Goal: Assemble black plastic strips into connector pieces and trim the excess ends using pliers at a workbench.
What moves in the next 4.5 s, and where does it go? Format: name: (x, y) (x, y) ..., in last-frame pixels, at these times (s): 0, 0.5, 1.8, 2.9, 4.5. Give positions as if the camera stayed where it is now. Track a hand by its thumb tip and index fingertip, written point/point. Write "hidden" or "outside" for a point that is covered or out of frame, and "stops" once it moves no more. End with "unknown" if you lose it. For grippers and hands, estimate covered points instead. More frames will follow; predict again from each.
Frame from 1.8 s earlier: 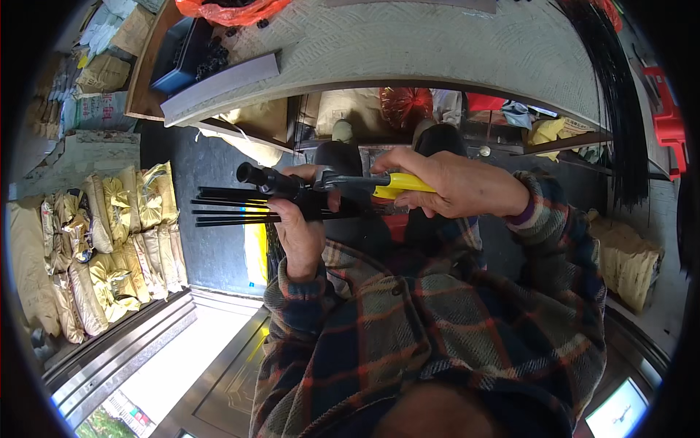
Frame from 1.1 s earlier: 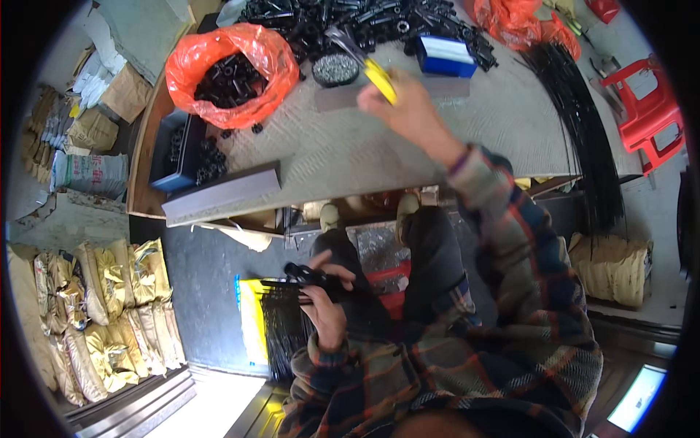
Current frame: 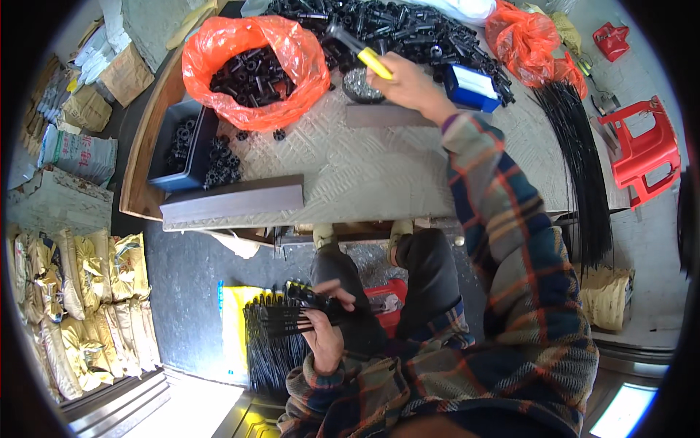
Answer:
yellow-handled pliers: (362, 51) (412, 258) (402, 300) (399, 317) (444, 194)
black rib bundle with tubular connector: (315, 307) (355, 346) (347, 364) (343, 361) (255, 400)
left hand: (308, 310)/(334, 282) (358, 363)/(374, 322) (354, 365)/(368, 331) (349, 374)/(351, 317) (201, 432)/(238, 403)
right hand: (368, 80)/(370, 72) (392, 332)/(390, 323) (385, 357)/(383, 350) (438, 297)/(426, 285) (465, 209)/(458, 191)

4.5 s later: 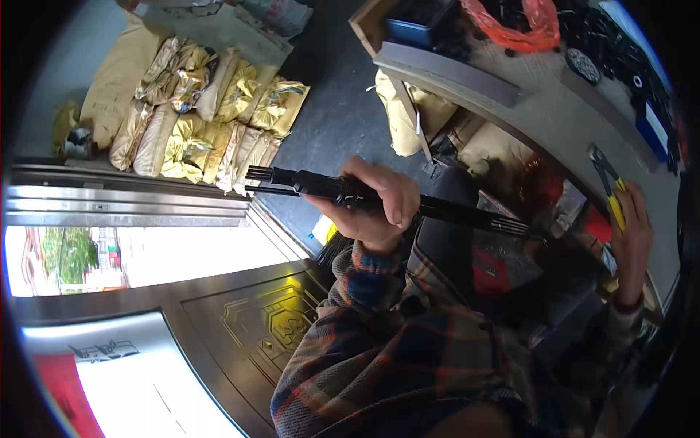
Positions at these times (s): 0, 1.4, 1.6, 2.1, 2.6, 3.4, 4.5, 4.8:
yellow-handled pliers: (610, 186) (503, 253) (503, 256) (511, 266) (529, 258) (581, 171) (630, 170) (630, 170)
black rib bundle with tubular connector: (388, 201) (432, 246) (431, 252) (451, 253) (462, 222) (475, 211) (534, 247) (557, 250)
left hand: (293, 202)/(375, 189) (455, 296)/(463, 234) (460, 295)/(462, 239) (461, 286)/(477, 232) (443, 234)/(486, 222) (477, 205)/(484, 176) (548, 261)/(561, 228) (554, 240)/(556, 222)
right hand: (617, 212)/(620, 192) (530, 260)/(529, 244) (530, 264)/(527, 247) (536, 290)/(521, 266) (540, 286)/(529, 260) (584, 202)/(592, 179) (501, 253)/(504, 239) (561, 251)/(563, 239)

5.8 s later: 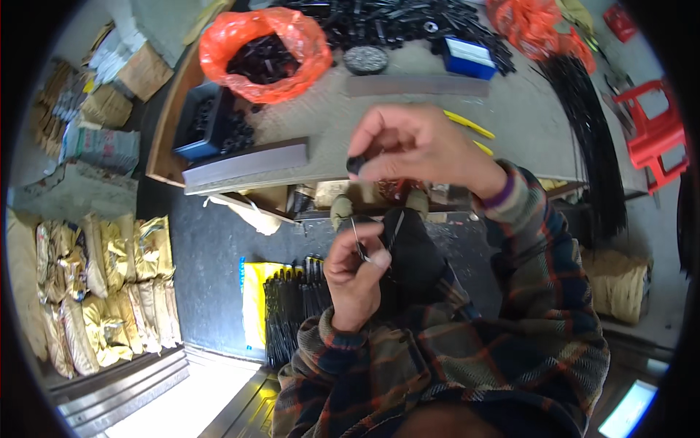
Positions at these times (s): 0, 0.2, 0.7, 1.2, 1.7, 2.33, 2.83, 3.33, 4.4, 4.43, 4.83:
black rib bundle with tubular connector: (377, 261) (415, 249) (453, 273) (447, 273) (439, 274) (408, 282) (390, 314) (375, 297) (357, 306) (358, 307) (385, 314)
small black plastic ring cap: (355, 164) (438, 205) (453, 227) (440, 227) (421, 236) (392, 264) (381, 306) (356, 287) (345, 313) (346, 314) (372, 314)
left hand: (388, 256)/(375, 229) (429, 242)/(416, 217) (443, 254)/(432, 227) (432, 243)/(414, 218) (423, 251)/(405, 217) (396, 281)/(380, 253) (377, 315)/(375, 286) (353, 303)/(351, 277) (370, 316)/(349, 292) (373, 317)/(351, 293) (403, 334)/(389, 300)
right hand: (365, 176)/(357, 154) (429, 224)/(430, 194) (455, 241)/(461, 224) (454, 223)/(451, 221) (438, 234)/(442, 227) (399, 287)/(409, 269) (395, 315)/(395, 290) (370, 306)/(379, 277) (369, 296)/(366, 287) (370, 294)/(367, 287) (398, 290)/(392, 284)

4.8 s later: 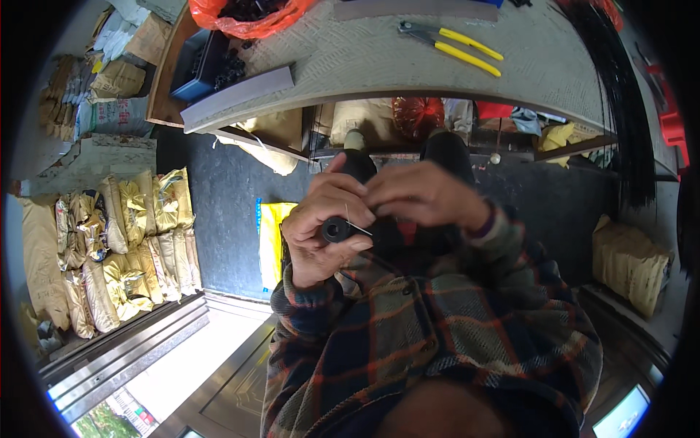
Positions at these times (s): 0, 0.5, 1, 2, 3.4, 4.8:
yellow-handled pliers: (448, 43) (447, 33) (435, 169) (431, 232) (426, 208) outside
black rib bundle with tubular connector: (352, 232) (353, 214) (348, 217) (368, 241) (374, 233) (336, 182)
small black plastic ring cap: (335, 230) (334, 203) (328, 203) (357, 239) (361, 236) (325, 181)
left hand: (372, 258)/(361, 218) (324, 223)/(366, 202) (313, 218)/(359, 205) (387, 264)/(373, 191) (406, 262)/(386, 201) (322, 192)/(347, 167)
right hand: (384, 214)/(375, 205) (474, 52)/(488, 51) (424, 190)/(410, 171) (469, 241)/(451, 205) (466, 213)/(451, 193) outside

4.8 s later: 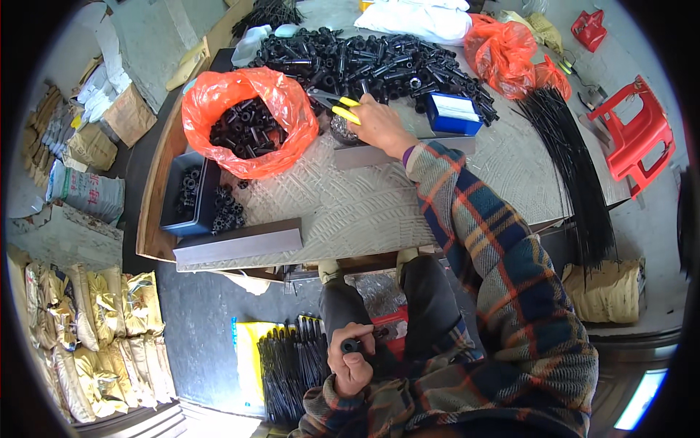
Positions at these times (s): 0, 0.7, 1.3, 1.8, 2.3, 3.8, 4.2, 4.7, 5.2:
yellow-handled pliers: (338, 105) (338, 103) (404, 230) (448, 285) (439, 290) (403, 326) (424, 338) (430, 337) (441, 173)
black rib bundle with tubular connector: (359, 346) (355, 345) (372, 352) (401, 391) (389, 395) (374, 377) (375, 384) (381, 382) (243, 415)
small black plastic ring cap: (349, 346) (344, 344) (356, 345) (390, 385) (376, 390) (361, 376) (363, 383) (372, 381) hidden
left hand: (354, 360)/(361, 327) (345, 354)/(359, 325) (340, 363)/(373, 323) (388, 410)/(395, 357) (372, 415)/(381, 361) (369, 395)/(366, 339) (360, 404)/(379, 362) (375, 401)/(383, 355) outside
right hand: (350, 127)/(354, 116) (349, 124)/(355, 115) (393, 328)/(387, 313) (406, 385)/(407, 378) (391, 391)/(393, 383) (451, 328)/(439, 316) (467, 362)/(449, 358) (468, 354)/(451, 349) (456, 195)/(457, 176)

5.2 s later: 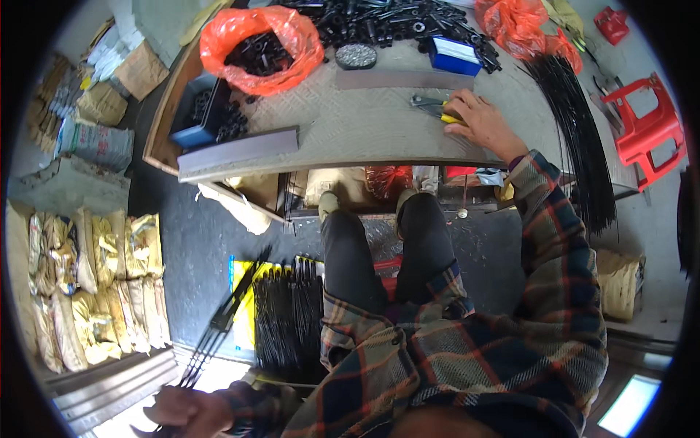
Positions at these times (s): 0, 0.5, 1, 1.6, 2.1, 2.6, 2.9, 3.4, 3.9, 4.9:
left hand: (159, 435)/(138, 390) (344, 258)/(321, 231) (375, 253)/(367, 240) (376, 254)/(372, 243) stops
right hand: (451, 123)/(453, 106) (401, 65)/(398, 63) (349, 58)/(348, 57) (358, 51)/(360, 48) (360, 56)/(359, 54) (356, 55)/(361, 54) (357, 56)/(363, 56) (356, 58)/(361, 60) (361, 52)/(365, 52) (401, 42)/(398, 37)

